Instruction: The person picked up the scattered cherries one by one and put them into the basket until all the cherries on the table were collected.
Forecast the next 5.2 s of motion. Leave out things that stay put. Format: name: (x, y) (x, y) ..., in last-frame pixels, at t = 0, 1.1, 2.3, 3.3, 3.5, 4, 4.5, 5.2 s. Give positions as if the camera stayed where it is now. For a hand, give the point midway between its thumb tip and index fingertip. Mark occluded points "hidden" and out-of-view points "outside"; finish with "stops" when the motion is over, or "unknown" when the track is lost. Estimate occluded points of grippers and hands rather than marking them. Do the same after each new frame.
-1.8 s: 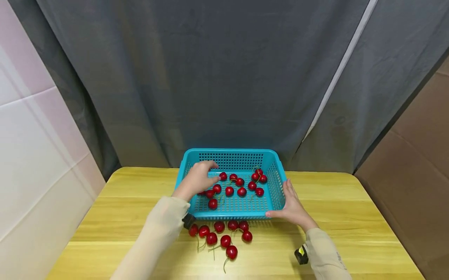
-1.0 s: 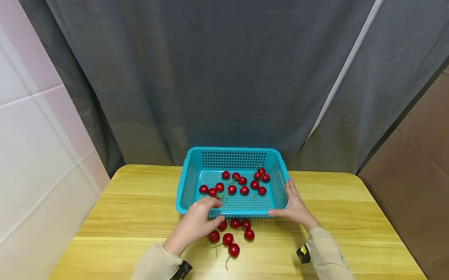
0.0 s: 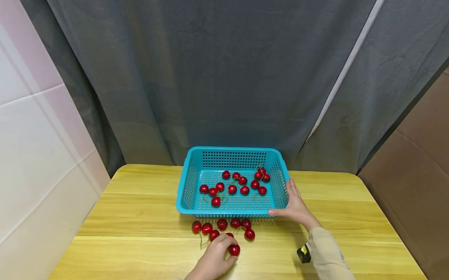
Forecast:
red cherry: (234, 250) (236, 254) (230, 223) (225, 182) (225, 176) (222, 168) (217, 167) (216, 171)
left hand: (227, 250) (230, 253) (222, 223) (218, 182) (218, 177) (215, 167) (210, 167) (208, 171)

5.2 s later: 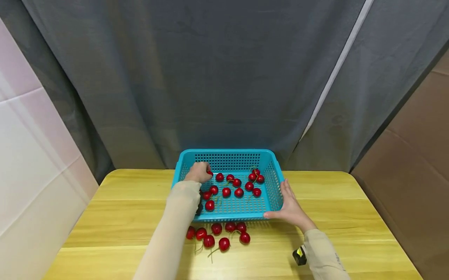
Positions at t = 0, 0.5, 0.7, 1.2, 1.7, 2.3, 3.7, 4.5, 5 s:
red cherry: (209, 173) hidden hidden hidden hidden (194, 183) stops
left hand: (201, 174) (199, 174) (199, 174) (204, 174) (204, 188) (194, 222) (188, 252) (187, 254) (184, 252)

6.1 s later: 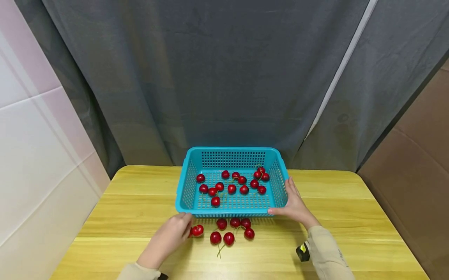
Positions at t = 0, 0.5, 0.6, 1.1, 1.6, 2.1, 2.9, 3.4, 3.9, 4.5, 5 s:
pair of red cherries: (194, 231) (193, 225) (193, 221) (201, 199) (210, 185) (212, 176) (212, 171) (212, 170) (215, 172) (215, 178) (215, 178)
left hand: (181, 224) (180, 216) (181, 212) (188, 191) (199, 174) (202, 166) (202, 162) (203, 162) (206, 164) (206, 165) (211, 170)

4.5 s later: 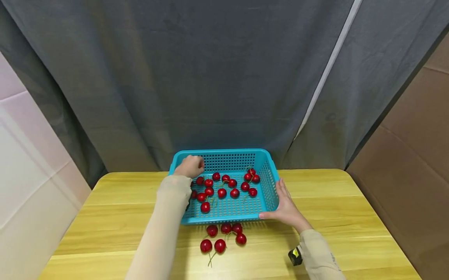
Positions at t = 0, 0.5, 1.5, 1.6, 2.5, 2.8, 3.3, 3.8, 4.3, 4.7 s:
red cherry: (206, 246) (206, 246) (206, 246) (206, 246) (207, 246) (207, 246) (206, 246) (198, 246) (194, 245) (196, 231)
left hand: (194, 169) (200, 175) (197, 219) (198, 224) (200, 245) (200, 245) (199, 245) (192, 245) (188, 244) (189, 231)

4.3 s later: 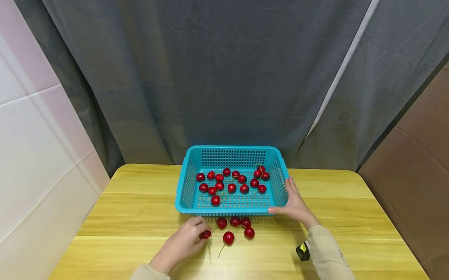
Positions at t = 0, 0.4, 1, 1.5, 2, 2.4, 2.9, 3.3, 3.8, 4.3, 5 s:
red cherry: (205, 234) (207, 221) (219, 200) (225, 178) (223, 163) (223, 164) (215, 165) (212, 164) (208, 165) (209, 169) (208, 169)
left hand: (199, 233) (201, 221) (212, 200) (218, 180) (217, 164) (216, 164) (209, 165) (204, 164) (200, 165) (201, 164) (210, 171)

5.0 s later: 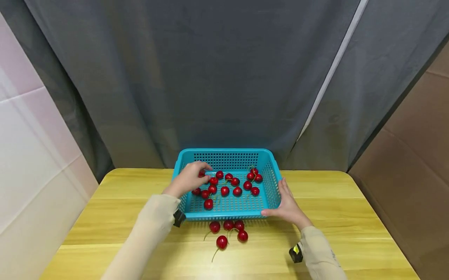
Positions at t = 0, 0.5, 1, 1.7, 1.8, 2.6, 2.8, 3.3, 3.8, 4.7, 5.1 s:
red cherry: (222, 242) (222, 242) (222, 242) (222, 245) (222, 245) (223, 246) (224, 246) (220, 233) (216, 212) (212, 185) (210, 175)
left hand: (203, 174) (208, 210) (216, 237) (217, 246) (217, 246) (217, 246) (218, 246) (215, 233) (211, 212) (208, 186) (205, 176)

